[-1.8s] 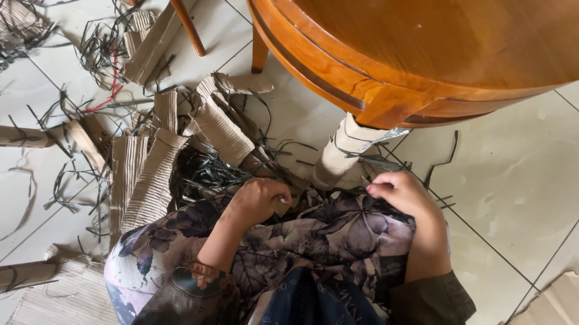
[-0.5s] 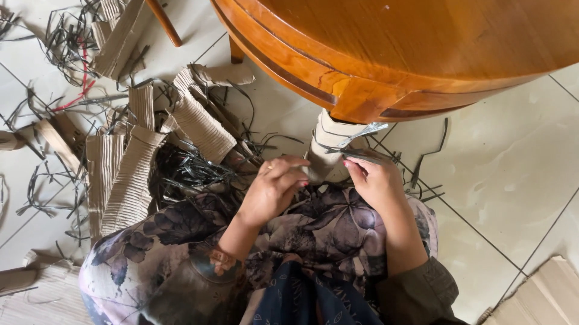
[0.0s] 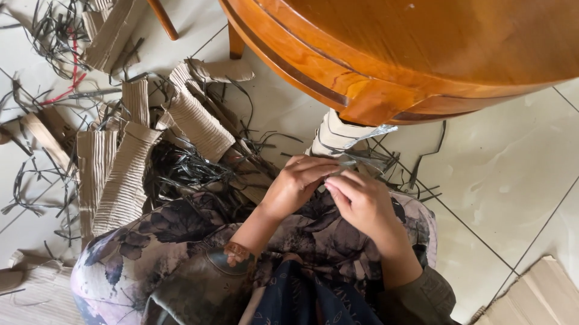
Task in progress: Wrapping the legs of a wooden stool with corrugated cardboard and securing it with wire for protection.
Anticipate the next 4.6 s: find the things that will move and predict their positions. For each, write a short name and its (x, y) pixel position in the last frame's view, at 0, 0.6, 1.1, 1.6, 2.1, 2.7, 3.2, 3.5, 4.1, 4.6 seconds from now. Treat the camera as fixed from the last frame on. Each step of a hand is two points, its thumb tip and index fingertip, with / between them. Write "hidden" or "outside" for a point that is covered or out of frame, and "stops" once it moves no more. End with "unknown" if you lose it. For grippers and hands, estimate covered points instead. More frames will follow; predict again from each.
black plastic tie strip: (337, 168) (328, 161) (321, 165) (326, 168) (334, 160) (336, 161) (335, 170) (334, 168) (334, 163) (333, 163)
left hand: (329, 174)/(338, 169) (325, 163)/(322, 152) (307, 161)/(305, 154) (306, 165)/(317, 170) (311, 164)/(318, 178) (330, 161)/(331, 160) (335, 171)/(333, 163) (334, 169)/(333, 163) (327, 170)/(331, 166) (318, 166)/(328, 174)
right hand: (330, 181)/(325, 181) (328, 173)/(324, 176) (331, 174)/(330, 175) (338, 169)/(331, 168) (341, 154)/(341, 158) (343, 168)/(341, 167) (326, 183)/(329, 183) (336, 176)/(338, 178) (330, 164)/(334, 163) (331, 170)/(330, 165)

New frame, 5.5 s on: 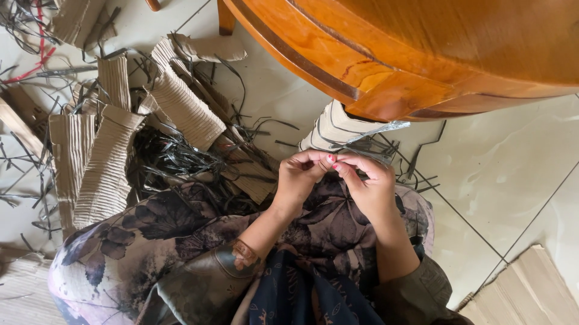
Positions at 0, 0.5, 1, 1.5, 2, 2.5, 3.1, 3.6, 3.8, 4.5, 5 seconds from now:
black plastic tie strip: (337, 153) (340, 152) (335, 153) (340, 146) (345, 144) stops
black plastic tie strip: hidden hidden hidden hidden (304, 189) (281, 203) (300, 191) (331, 184) (354, 165) (315, 159) (314, 154)
left hand: (338, 155)/(334, 155) (336, 160)/(334, 152) (331, 162)/(329, 156) (316, 154)/(325, 159) (277, 193)/(279, 182) (268, 156)/(262, 133) (292, 194)/(300, 190) (298, 196)/(305, 194) (304, 186)/(301, 165) (297, 153)/(297, 133) (297, 154)/(297, 154)
right hand: (334, 163)/(336, 158) (338, 157)/(332, 160) (336, 160)/(337, 156) (348, 145)/(351, 139) (323, 191)/(327, 194) (291, 202)/(293, 198) (299, 184)/(280, 151) (359, 174)/(360, 176) (395, 148)/(397, 148) (350, 140)/(353, 127) (348, 147)/(355, 158)

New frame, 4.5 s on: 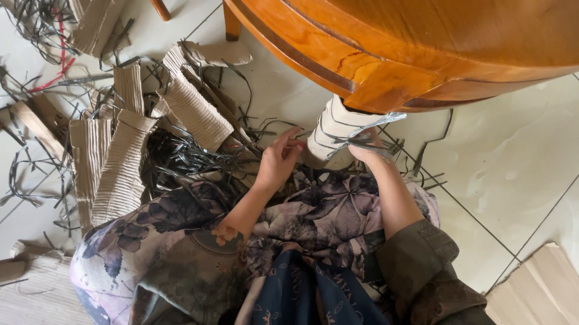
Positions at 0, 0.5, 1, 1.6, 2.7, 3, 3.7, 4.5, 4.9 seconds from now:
black plastic tie strip: (317, 153) (315, 148) (325, 153) (323, 163) (326, 158) (325, 159) (325, 154) (333, 151) (334, 155)
left hand: (298, 147)/(298, 127) (298, 147)/(298, 147) (325, 174)/(323, 170) (322, 165)/(330, 165) (321, 169)/(317, 149) (322, 172)/(314, 155) (306, 151)/(295, 146) (323, 161)/(327, 156) (330, 159)/(331, 155)
right hand: (352, 135)/(355, 122) (348, 140)/(356, 151) (345, 158)/(340, 157) (321, 179)/(318, 178) (326, 160)/(333, 158) (331, 167)/(330, 169) (340, 149)/(336, 167) (347, 147)/(347, 161) (341, 166)/(342, 169)

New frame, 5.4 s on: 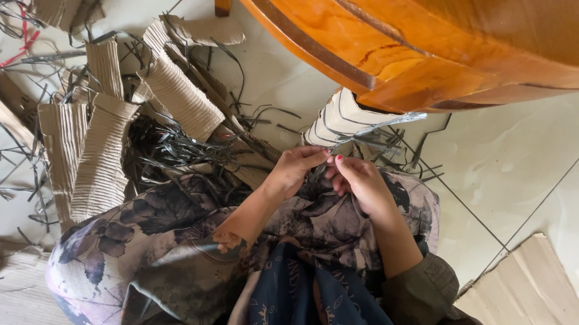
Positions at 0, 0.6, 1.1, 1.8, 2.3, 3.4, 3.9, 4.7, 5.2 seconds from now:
black plastic tie strip: (331, 152) (332, 149) (332, 147) (332, 146) (329, 149) (330, 133) stops
black plastic tie strip: hidden hidden hidden hidden hidden hidden (159, 155) (279, 193) (341, 153)
left hand: (330, 154)/(330, 149) (332, 155)/(329, 152) (326, 155)/(327, 153) (326, 151)/(327, 150) (326, 155)/(324, 151) (238, 217)/(235, 212) (216, 227)/(218, 227) (246, 177)/(267, 183) (285, 170)/(291, 159)
right hand: (336, 155)/(327, 166) (325, 147)/(330, 149) (333, 148)/(333, 149) (335, 150)/(337, 153) (331, 152)/(331, 155) (224, 171)/(223, 167) (165, 157)/(163, 152) (295, 197)/(294, 193) (387, 126)/(388, 121)

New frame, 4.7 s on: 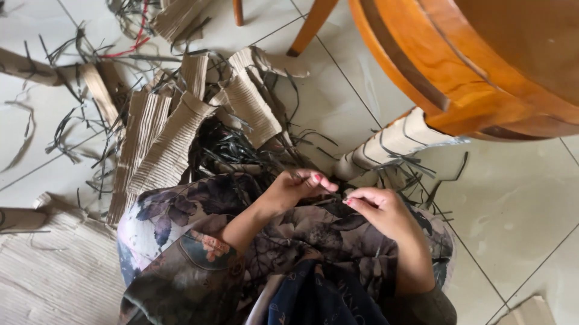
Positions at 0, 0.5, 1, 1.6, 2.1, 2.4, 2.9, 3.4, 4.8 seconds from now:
black plastic tie strip: (340, 194) (384, 184) (353, 175) (348, 173) (359, 174) (358, 184) (361, 184) (366, 180) (355, 183)
left hand: (322, 172)/(333, 184) (333, 185)/(339, 177) (347, 170)/(344, 157) (346, 166)/(346, 143) (352, 169)/(347, 168) (361, 190)/(355, 187) (361, 182)/(364, 185) (356, 178)/(370, 178) (350, 188)/(345, 177)
right hand: (351, 202)/(348, 200) (426, 172)/(427, 168) (391, 167)/(387, 168) (382, 176)/(380, 177) (375, 181)/(371, 183) (367, 199)/(357, 198) (353, 197)/(351, 198) (355, 189)/(361, 181) (360, 184)/(357, 181)

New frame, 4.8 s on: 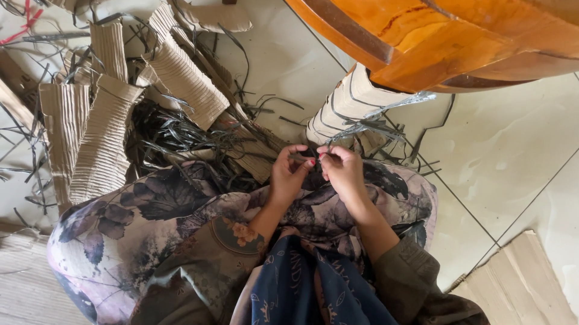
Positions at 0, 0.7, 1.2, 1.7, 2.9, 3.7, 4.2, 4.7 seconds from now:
black plastic tie strip: (316, 155) (318, 156) (323, 142) (329, 147) (318, 134) (316, 131) stops
left hand: (312, 162)/(305, 150) (298, 152)/(297, 144) (290, 143)/(293, 133) (308, 148)/(318, 147) (309, 135)/(308, 134) (311, 136)/(310, 134) (311, 137)/(314, 130) (305, 130)/(310, 129)
right hand: (321, 156)/(317, 152) (334, 160)/(328, 156) (347, 143)/(338, 146) (345, 146)/(343, 150) (329, 137)/(323, 139) (332, 140)/(325, 137) (329, 143)/(321, 139) (321, 134)/(320, 125)

